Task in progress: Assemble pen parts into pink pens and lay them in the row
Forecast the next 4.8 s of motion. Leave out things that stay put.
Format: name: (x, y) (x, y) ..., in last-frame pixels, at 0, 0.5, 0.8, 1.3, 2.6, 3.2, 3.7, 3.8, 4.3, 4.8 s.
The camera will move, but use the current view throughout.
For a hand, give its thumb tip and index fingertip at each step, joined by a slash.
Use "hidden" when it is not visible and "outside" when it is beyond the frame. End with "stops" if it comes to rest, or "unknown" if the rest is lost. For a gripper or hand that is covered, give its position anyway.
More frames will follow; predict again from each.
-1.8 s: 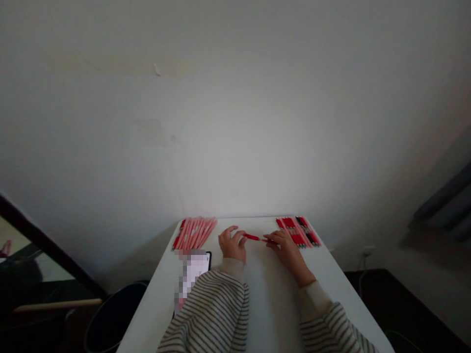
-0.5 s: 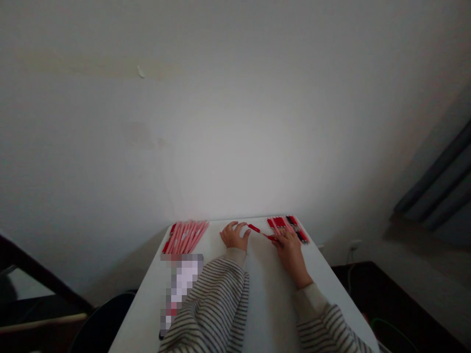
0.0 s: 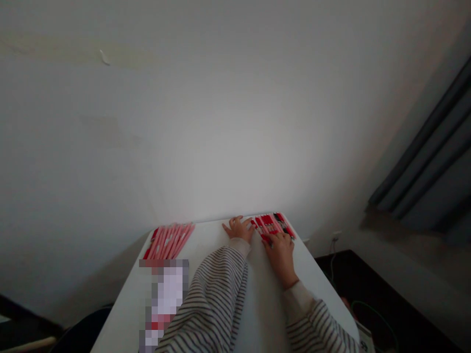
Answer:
pink pen barrel: hidden hidden hidden hidden hidden hidden (170, 246) (169, 247) (172, 247) (206, 240)
pink pen grip section: hidden hidden hidden hidden hidden hidden (163, 263) (162, 263) (163, 261) (198, 245)
left hand: (254, 226)/(251, 219) (255, 227)/(254, 221) (254, 227)/(254, 221) (250, 231)/(249, 223) (227, 248)/(226, 238) (173, 256)/(174, 249) (158, 266)/(158, 261) (157, 266)/(158, 262) (158, 262)/(160, 259) (195, 246)/(197, 244)
right hand: (266, 241)/(265, 235) (265, 238)/(266, 237) (265, 239)/(266, 235) (262, 239)/(262, 233) (239, 245)/(232, 240) (201, 244)/(194, 240) (170, 247)/(162, 246) (169, 248)/(162, 247) (173, 248)/(168, 245) (210, 239)/(208, 237)

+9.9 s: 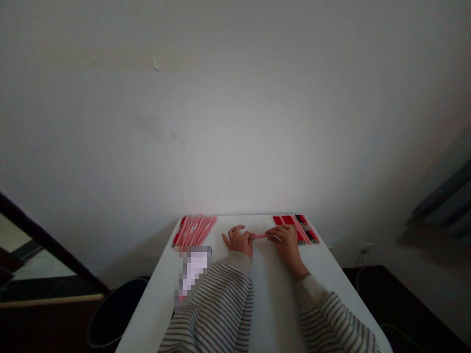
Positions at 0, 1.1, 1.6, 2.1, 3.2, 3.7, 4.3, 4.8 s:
pink pen barrel: (265, 235) (272, 232) (275, 230) (273, 231) (267, 238) (266, 240) (267, 240) (269, 236)
pink pen grip section: (256, 236) (255, 235) (250, 231) (240, 232) hidden hidden hidden hidden
white ink refill: hidden (265, 233) (259, 226) (242, 224) stops
left hand: (252, 236)/(253, 237) (249, 235)/(249, 236) (242, 232)/(242, 234) (239, 234)/(235, 234) (259, 241)/(258, 237) (260, 244)/(259, 243) (259, 243)/(259, 242) (255, 240)/(254, 242)
right hand: (270, 233)/(266, 233) (273, 231)/(270, 231) (277, 230)/(274, 228) (274, 231)/(271, 230) (267, 238)/(264, 235) (266, 241)/(261, 237) (268, 239)/(263, 236) (272, 237)/(267, 233)

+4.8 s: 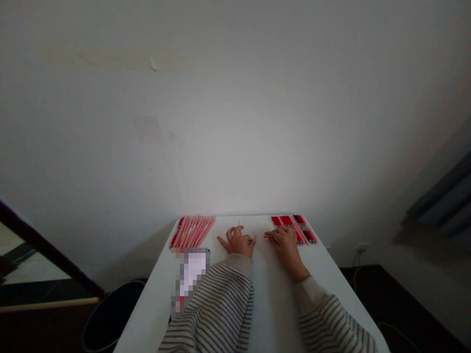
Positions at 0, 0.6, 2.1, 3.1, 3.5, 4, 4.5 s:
left hand: (254, 241)/(253, 243) (254, 241)/(252, 242) (260, 244)/(261, 242) (257, 243)/(257, 241) (248, 238)/(247, 234) (242, 238)/(239, 232) (239, 234)/(237, 237)

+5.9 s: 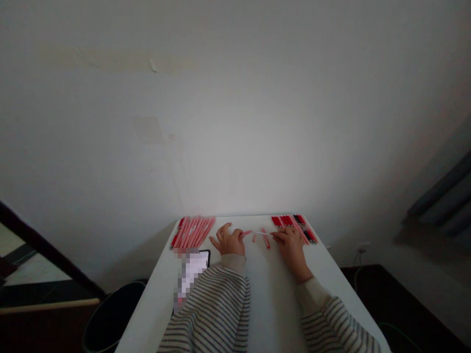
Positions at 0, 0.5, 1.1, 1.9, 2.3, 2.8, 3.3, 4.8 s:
pink pen grip section: (246, 233) (241, 231) (238, 234) (244, 239) (246, 238) (254, 241) stops
white ink refill: (262, 233) (262, 232) (262, 232) (260, 236) (262, 236) (264, 233) (264, 233) (244, 232)

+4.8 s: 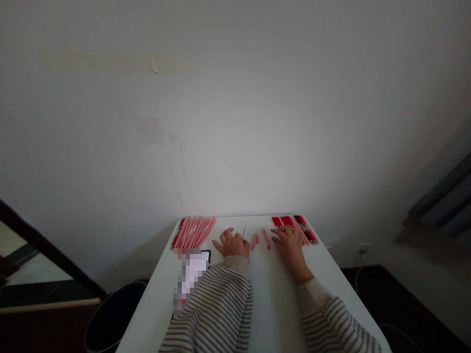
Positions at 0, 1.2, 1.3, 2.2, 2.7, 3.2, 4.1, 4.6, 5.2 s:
left hand: (243, 243)/(242, 242) (245, 245)/(232, 235) (244, 246)/(232, 235) (245, 245)/(233, 235) (244, 243)/(235, 234) (248, 240)/(241, 234) (254, 241)/(253, 238) (255, 243)/(257, 239) (256, 245)/(256, 242)

